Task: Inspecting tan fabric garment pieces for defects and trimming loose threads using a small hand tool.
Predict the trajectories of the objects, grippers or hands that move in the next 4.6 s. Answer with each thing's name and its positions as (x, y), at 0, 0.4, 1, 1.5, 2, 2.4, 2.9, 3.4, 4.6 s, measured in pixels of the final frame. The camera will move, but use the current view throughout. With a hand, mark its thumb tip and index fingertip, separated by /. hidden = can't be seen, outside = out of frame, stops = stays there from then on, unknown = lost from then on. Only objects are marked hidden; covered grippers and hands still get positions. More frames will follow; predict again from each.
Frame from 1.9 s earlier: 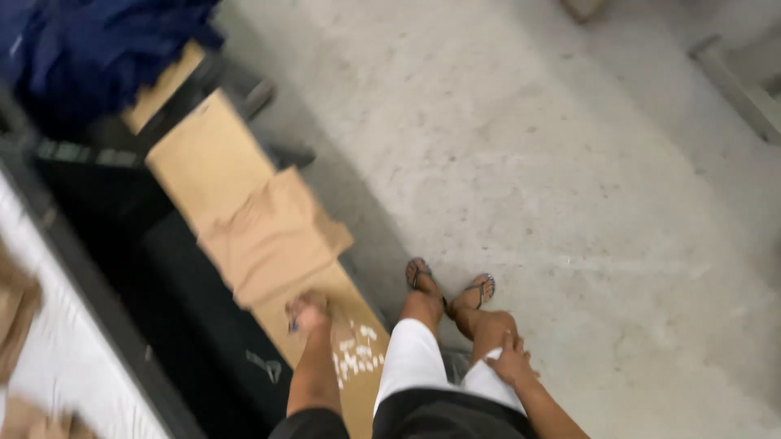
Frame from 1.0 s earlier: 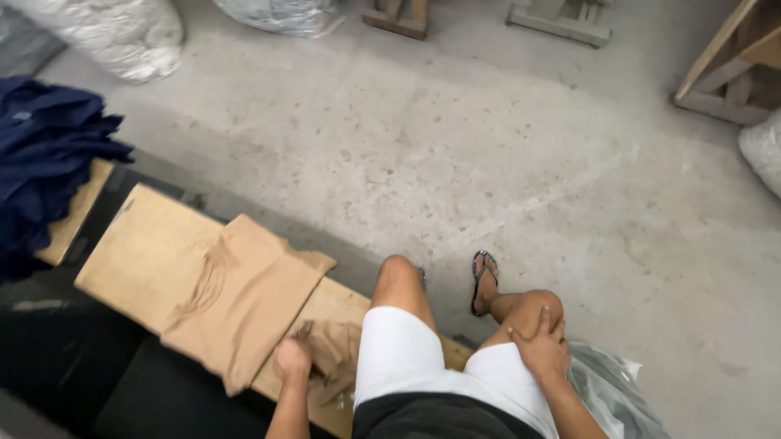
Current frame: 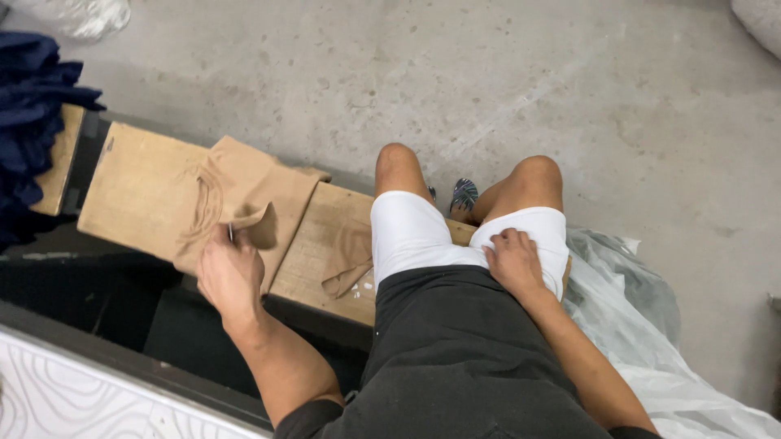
tan fabric piece: (254, 226) (310, 225) (449, 226) (466, 261) (469, 247) (445, 237) (500, 228) (438, 182) (399, 235)
blue-handled thread snips: (229, 233) (267, 219) (365, 238) (414, 253) (291, 244) (353, 211) (413, 220) (302, 205) hidden
left hand: (239, 231)/(236, 235) (284, 206)/(282, 206) (392, 218)/(387, 219) (443, 256)/(439, 210) (317, 219)/(313, 212) (373, 205)/(375, 203) (445, 225)/(439, 227) (332, 193)/(329, 202) (233, 334)/(231, 342)
right hand: (486, 250)/(492, 242) (489, 248)/(499, 249) (515, 216)/(493, 212) (523, 229)/(499, 228) (574, 200)/(552, 190) (518, 210)/(511, 204) (575, 189)/(567, 176) (550, 146)/(542, 164) (423, 223)/(426, 197)

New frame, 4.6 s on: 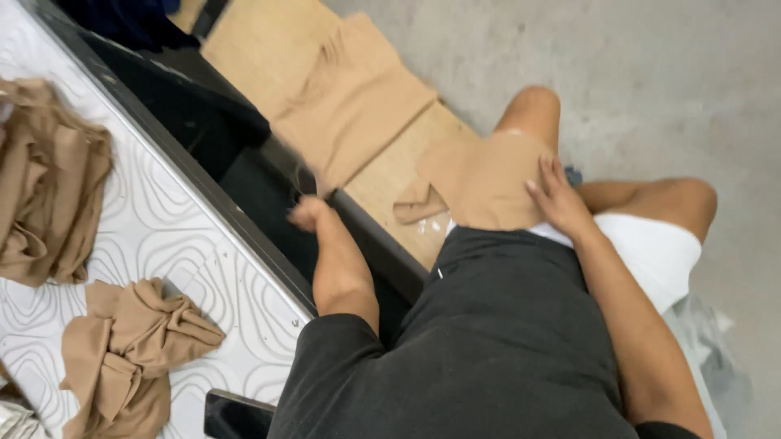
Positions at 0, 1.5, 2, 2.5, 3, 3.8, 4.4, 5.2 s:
tan fabric piece: (494, 180) (504, 157) stops
tan fabric piece: (419, 202) (651, 211) (672, 301) (672, 302) (720, 296) (701, 293) (712, 294) (697, 322)
blue-handled thread snips: hidden hidden hidden hidden hidden hidden (579, 241) (610, 236)
left hand: (294, 201)/(289, 208) (636, 224)/(618, 212) (684, 317)/(726, 281) (599, 201)/(658, 188) (567, 178)/(621, 145) (670, 278)/(693, 216) (646, 224)/(649, 209) (670, 247)/(673, 239)
right hand: (526, 180)/(541, 155) (605, 209)/(665, 174) (664, 273)/(680, 250) (763, 307)/(746, 298) outside (653, 286)/(653, 285) (699, 302)/(692, 290) (703, 298)/(687, 297)

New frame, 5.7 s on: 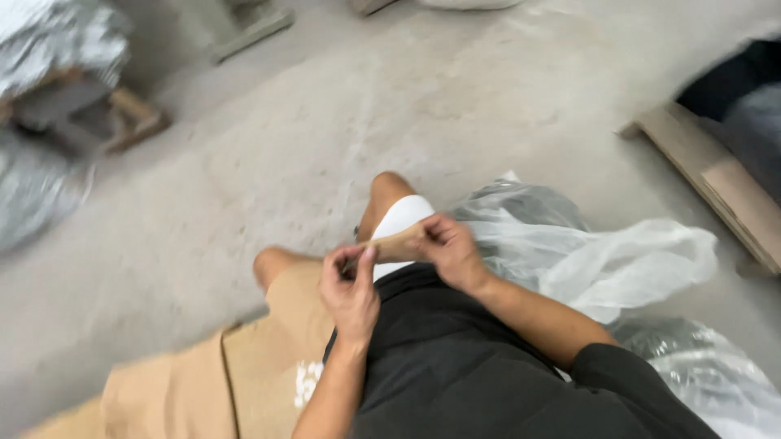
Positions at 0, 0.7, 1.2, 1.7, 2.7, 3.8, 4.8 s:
tan fabric piece: (395, 246) (352, 237) (365, 258) (380, 246) (378, 254) (383, 246) (373, 261)
blue-handled thread snips: (349, 268) (298, 264) (309, 263) hidden hidden (299, 241) (310, 248)
left hand: (370, 246)/(359, 248) (319, 240)/(317, 235) (318, 240)/(330, 242) (277, 274)/(285, 255) (330, 246)/(363, 259) (309, 232)/(322, 237) (321, 228)/(327, 235)
right hand: (407, 243)/(413, 233) (366, 202)/(364, 201) (373, 222)/(376, 219) (379, 217)/(381, 215) (381, 221)/(382, 218) (382, 205)/(378, 214) (382, 248)/(371, 228)

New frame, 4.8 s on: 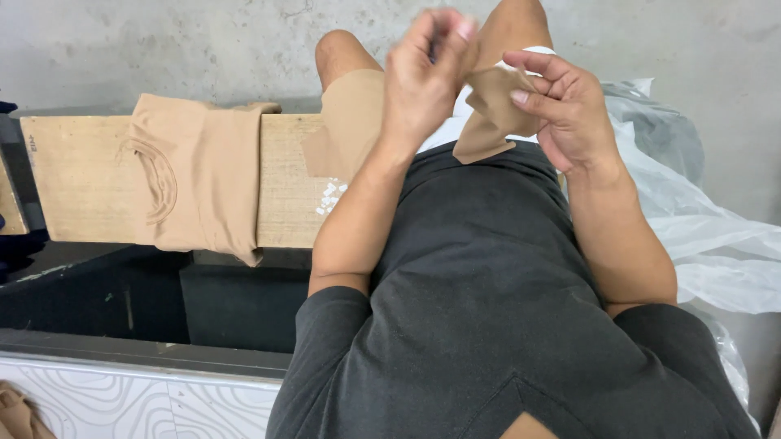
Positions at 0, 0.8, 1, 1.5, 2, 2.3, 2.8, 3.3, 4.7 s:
tan fabric piece: (495, 110) (502, 123) (499, 130) (494, 132) (501, 140) (494, 150) (485, 107) (468, 137) (484, 128)
blue-handled thread snips: (434, 49) (444, 76) (474, 84) (450, 44) (439, 101) (472, 109) (437, 83) (446, 109) (420, 98)
left hand: (468, 25)/(463, 41) (483, 76)/(468, 44) (516, 90)/(501, 75) (478, 34)/(457, 66) (466, 92)/(473, 64) (490, 111)/(498, 105) (464, 81)/(451, 95) (458, 113)/(453, 127) (452, 90)/(459, 81)
right hand: (511, 99)/(508, 62) (516, 75)/(511, 73) (513, 80)/(511, 68) (497, 107)/(511, 96) (504, 114)/(504, 67) (492, 129)/(488, 80) (497, 48)/outside (481, 109)/(474, 87) (512, 93)/(516, 79)

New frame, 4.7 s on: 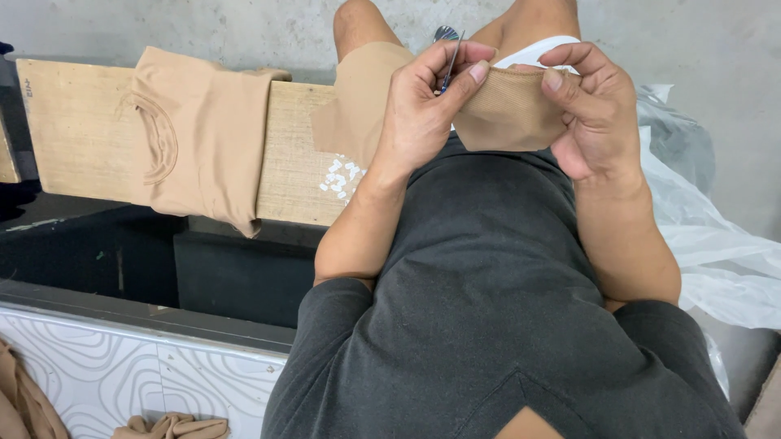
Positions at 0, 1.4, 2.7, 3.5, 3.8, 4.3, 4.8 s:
tan fabric piece: (510, 110) (450, 138) (495, 119) (493, 117) (490, 120) (491, 117) (500, 114)
blue-handled thread snips: (448, 71) (437, 84) (441, 90) (428, 80) (427, 80) (461, 101) (491, 120)
left hand: (483, 65)/(491, 56) (448, 78)/(450, 79) (470, 84)/(476, 80) (459, 71)/(452, 100) (453, 72)/(451, 99) (412, 64)/(436, 71) (494, 135)/(482, 88)
right hand: (544, 76)/(550, 62) (465, 129)/(466, 131) (528, 75)/(530, 55) (535, 67)/(508, 80) (530, 71)/(504, 81) (508, 92)/(498, 88) (512, 98)/(494, 84)

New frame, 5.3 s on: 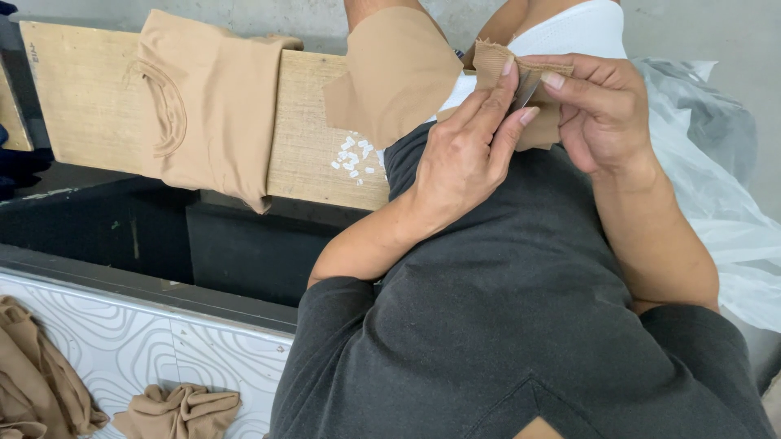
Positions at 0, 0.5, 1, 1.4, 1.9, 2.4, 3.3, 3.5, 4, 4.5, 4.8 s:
tan fabric piece: (528, 95) (527, 96) (526, 96) (526, 96) (526, 94) (525, 94) (519, 74) (512, 56) (521, 108) (531, 96) (537, 93)
blue-handled thread snips: (521, 96) (517, 96) (517, 92) (519, 93) (520, 91) (519, 89) (500, 102) (504, 99) (456, 75) (491, 128) (528, 112)
left hand: (528, 116)/(514, 64) (522, 114)/(512, 65) (523, 110)/(510, 62) (524, 111)/(511, 64) (522, 111)/(510, 61) (523, 108)/(511, 59) (550, 106)/(502, 64) (533, 85)/(505, 55) (491, 82)/(475, 48) (522, 125)/(508, 72) (538, 123)/(528, 71)
right hand: (547, 80)/(522, 61) (543, 82)/(522, 61) (540, 81)/(519, 60) (542, 78)/(520, 59) (542, 77)/(519, 56) (540, 79)/(518, 55) (564, 67)/(525, 41) (617, 65)/(526, 32) (560, 106)/(560, 78) (562, 64)/(550, 62) (584, 58)/(546, 65)

